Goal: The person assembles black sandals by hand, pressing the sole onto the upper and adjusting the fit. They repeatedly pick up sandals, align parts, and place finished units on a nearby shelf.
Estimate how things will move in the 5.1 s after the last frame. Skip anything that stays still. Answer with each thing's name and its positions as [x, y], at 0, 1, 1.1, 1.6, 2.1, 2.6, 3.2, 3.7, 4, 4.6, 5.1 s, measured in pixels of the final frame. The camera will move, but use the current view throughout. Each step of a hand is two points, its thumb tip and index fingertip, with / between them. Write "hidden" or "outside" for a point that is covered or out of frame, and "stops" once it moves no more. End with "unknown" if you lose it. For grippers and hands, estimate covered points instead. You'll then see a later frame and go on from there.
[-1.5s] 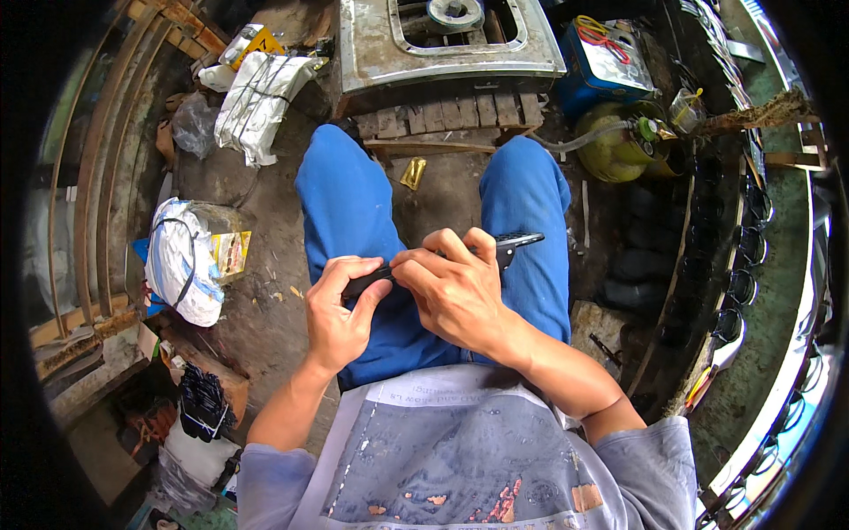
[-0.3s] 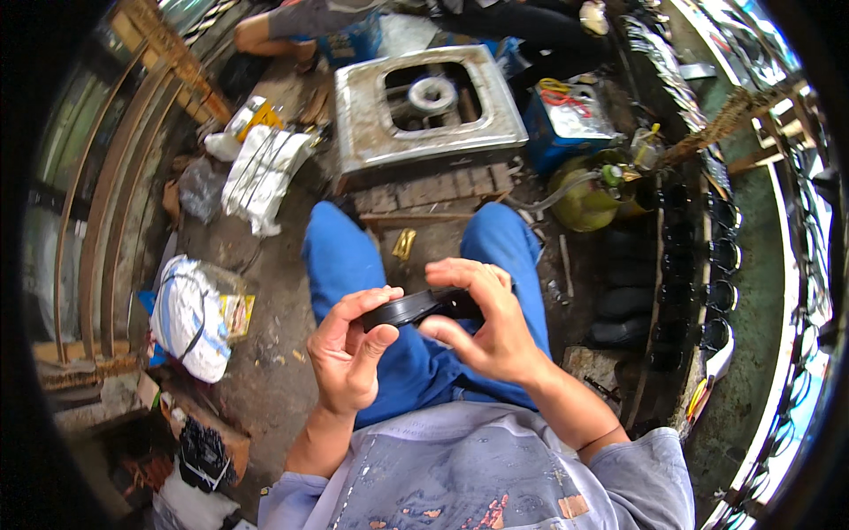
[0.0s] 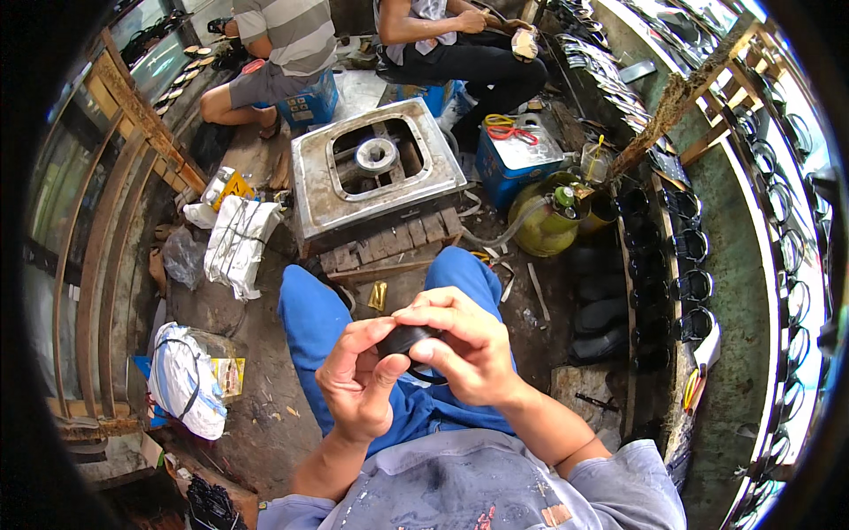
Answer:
black studded sandal: [409, 344] [425, 337] [433, 344] [423, 361] [420, 360] [409, 370] [399, 372] [380, 380] [376, 379] [359, 383] [301, 378]
left hand: [403, 368]/[389, 323] [430, 349]/[421, 332] [432, 361]/[425, 344] [427, 369]/[422, 353] [425, 369]/[414, 356] [400, 380]/[395, 365] [366, 390]/[357, 380] [354, 390]/[355, 379] [356, 392]/[355, 383] [341, 397]/[334, 392] [314, 377]/[289, 363]
right hand: [411, 355]/[401, 318] [436, 331]/[431, 318] [451, 332]/[445, 322] [446, 363]/[431, 349] [440, 357]/[431, 346] [424, 368]/[419, 358] [425, 362]/[419, 351] [376, 385]/[373, 372] [378, 386]/[373, 372] [355, 386]/[356, 378] [315, 368]/[305, 352]

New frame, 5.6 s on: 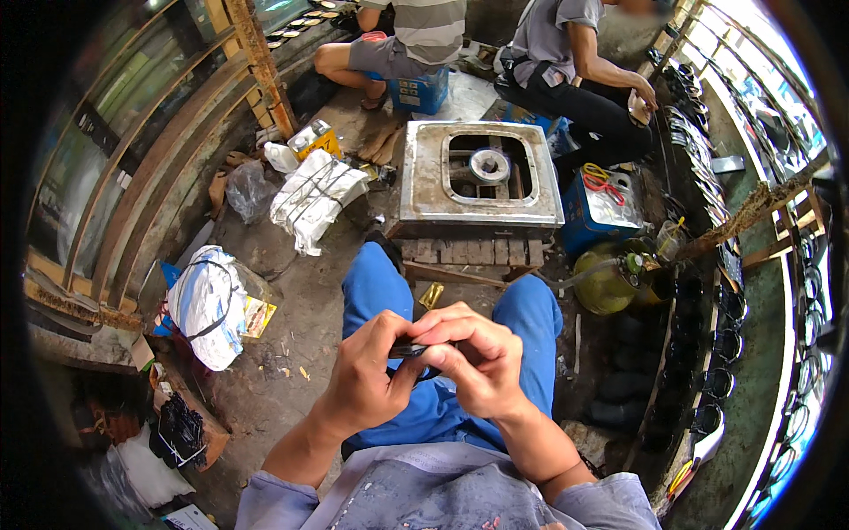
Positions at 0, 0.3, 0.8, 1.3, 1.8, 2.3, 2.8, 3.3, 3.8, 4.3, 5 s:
black studded sandal: [409, 351] [437, 351] [469, 342] [483, 345] [504, 346] [519, 290] [532, 269] [541, 267] [536, 273] [498, 301] [449, 360]
left hand: [432, 350]/[413, 332] [445, 349]/[430, 335] [442, 363]/[404, 297] [410, 348]/[393, 325] [429, 366]/[424, 341] [508, 313]/[525, 330] [523, 295]/[515, 304] [523, 327]/[518, 315] [517, 332]/[517, 317] [465, 371]/[486, 353] [439, 349]/[442, 344]
right hand: [421, 352]/[417, 337] [431, 353]/[432, 340] [516, 329]/[520, 321] [546, 341]/[547, 327] [574, 332]/[571, 325] [543, 327]/[549, 296] [523, 296]/[519, 290] [537, 286]/[534, 283] [539, 278]/[535, 280] [485, 311]/[495, 308] [458, 361]/[461, 342]

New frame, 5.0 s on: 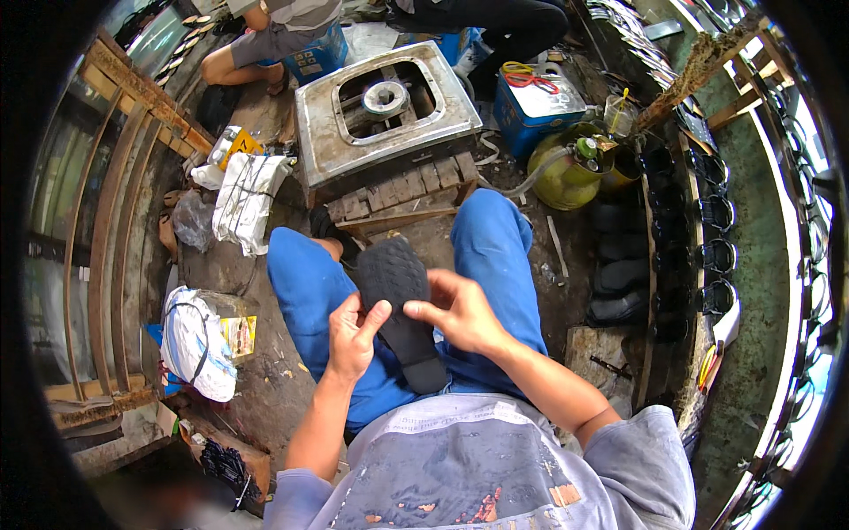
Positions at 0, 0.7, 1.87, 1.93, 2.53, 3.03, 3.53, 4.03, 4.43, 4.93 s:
black studded sandal: [401, 310] [405, 312] [450, 275] [449, 272] [441, 267] [439, 264] [443, 262] [331, 308] [379, 312] [380, 311]
left hand: [385, 303]/[390, 296] [378, 278]/[382, 283] [412, 332]/[404, 304] [405, 323]/[391, 297] [387, 316]/[357, 290] [359, 296]/[375, 282] [356, 291]/[403, 304] [350, 316]/[309, 279] [382, 309]/[373, 281] [382, 310]/[366, 281]
right hand: [409, 308]/[408, 288] [404, 275]/[403, 269] [532, 204]/[501, 190] [517, 216]/[497, 195] [524, 228]/[502, 198] [528, 216]/[508, 195] [512, 222]/[506, 200] [475, 241]/[471, 215] [375, 323]/[359, 287] [380, 335]/[367, 290]

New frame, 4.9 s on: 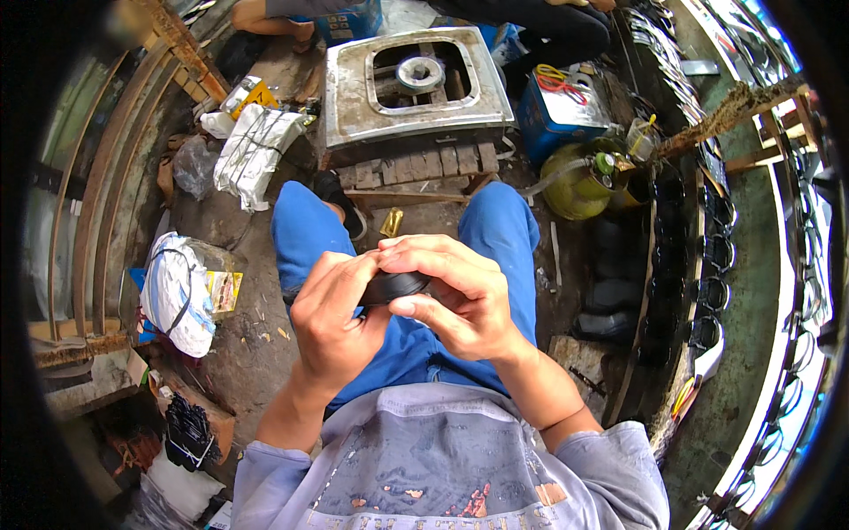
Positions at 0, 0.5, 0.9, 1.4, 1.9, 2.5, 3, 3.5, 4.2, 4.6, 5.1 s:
black studded sandal: [395, 286] [456, 317] [591, 305] [624, 397] [622, 387] [626, 384] hidden hidden hidden hidden hidden
black studded sandal upper with tan underside: hidden hidden [617, 433] [617, 433] [617, 433] [622, 427] [612, 349] [547, 266] [507, 301] [529, 263] [477, 53]
black rubber sole: hidden hidden [609, 434] [609, 434] [609, 434] [615, 427] [586, 349] [367, 197] [471, 35] [483, 5] [495, 349]
left hand: [391, 286]/[383, 252] [427, 298]/[418, 267] [404, 225]/[404, 195] [390, 227]/[393, 225] [397, 233]/[397, 234] [404, 233]/[408, 233] [394, 244]/[406, 241] [391, 247]/[391, 214] [446, 59]/[439, 23] [434, 33]/[431, 8] [472, 354]/[477, 333]
right hand: [391, 312]/[387, 262] [434, 343]/[437, 290] [585, 353]/[574, 341] [620, 400]/[616, 399] [607, 388]/[607, 393] [613, 419]/[603, 428] [556, 335]/[568, 331] [461, 308]/[482, 286] [520, 291]/[530, 261] [537, 254]/[543, 232] [502, 68]/[516, 62]

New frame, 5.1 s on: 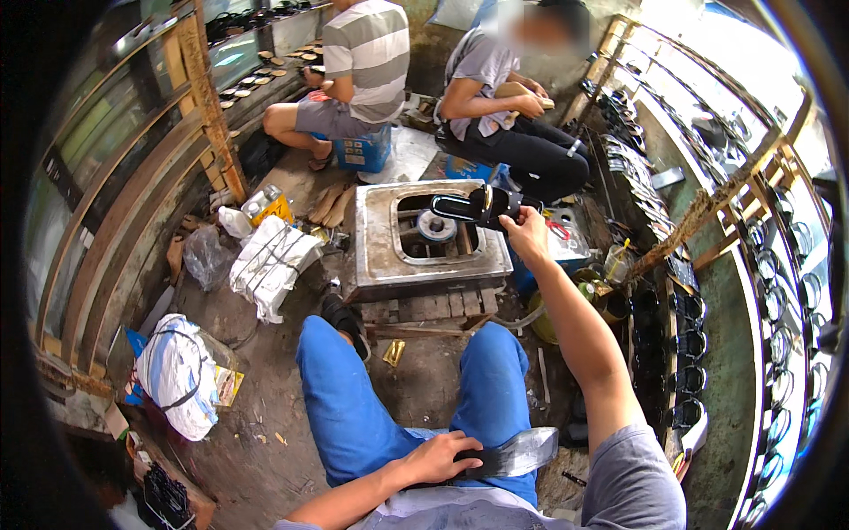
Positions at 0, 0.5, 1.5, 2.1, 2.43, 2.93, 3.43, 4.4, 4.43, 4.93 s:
black studded sandal upper with tan underside: [484, 208] [419, 267] [430, 215] [474, 440] [438, 425] [436, 413] [438, 406] [461, 442] stops
black rubber sole: [501, 456] [498, 461] [521, 415] [483, 225] [436, 203] [472, 235] [473, 453] [466, 447] [466, 447] [456, 451]
left hand: [480, 463]/[482, 446] [425, 360]/[396, 315] [415, 242]/[394, 220] [428, 414]/[432, 408] [403, 382]/[419, 382] [373, 366]/[412, 361] [393, 381]/[435, 374] [388, 386]/[455, 387] [390, 387]/[454, 387] [405, 408]/[428, 390]
right hand: [502, 219]/[514, 213] [450, 270]/[463, 249] [555, 405]/[546, 398] [479, 240]/[489, 215] [429, 213]/[429, 183] [457, 249]/[475, 214] [473, 446]/[469, 437] [462, 442]/[457, 437] [462, 442]/[457, 437] [450, 452]/[445, 442]

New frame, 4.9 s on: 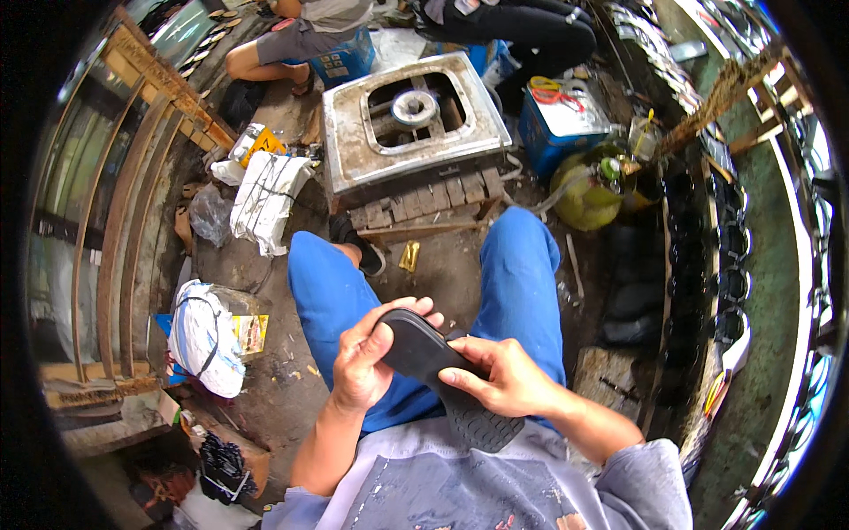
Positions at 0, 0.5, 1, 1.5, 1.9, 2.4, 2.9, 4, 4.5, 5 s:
black studded sandal upper with tan underside: [438, 368] [440, 347] [444, 297] [425, 355] [439, 353] [387, 315] [408, 338] [431, 350] [506, 301] [504, 291]
black rubber sole: [446, 376] [430, 374] [447, 316] [425, 370] [427, 368] [401, 355] [411, 346] [437, 354] [503, 313] [499, 302]
left hand: [378, 327]/[411, 300] [375, 341]/[384, 321] [358, 335]/[361, 318] [401, 370]/[392, 328] [400, 359]/[394, 331] [388, 356]/[382, 330] [388, 333]/[375, 321] [408, 322]/[409, 321] [486, 344]/[509, 354] [486, 317]/[492, 330]
right hand: [445, 375]/[443, 362] [452, 385]/[459, 381] [487, 323]/[491, 302] [428, 320]/[424, 282] [437, 367]/[448, 331] [422, 357]/[430, 312] [401, 326]/[395, 282] [435, 289]/[422, 297] [548, 184]/[519, 198] [519, 201]/[526, 233]

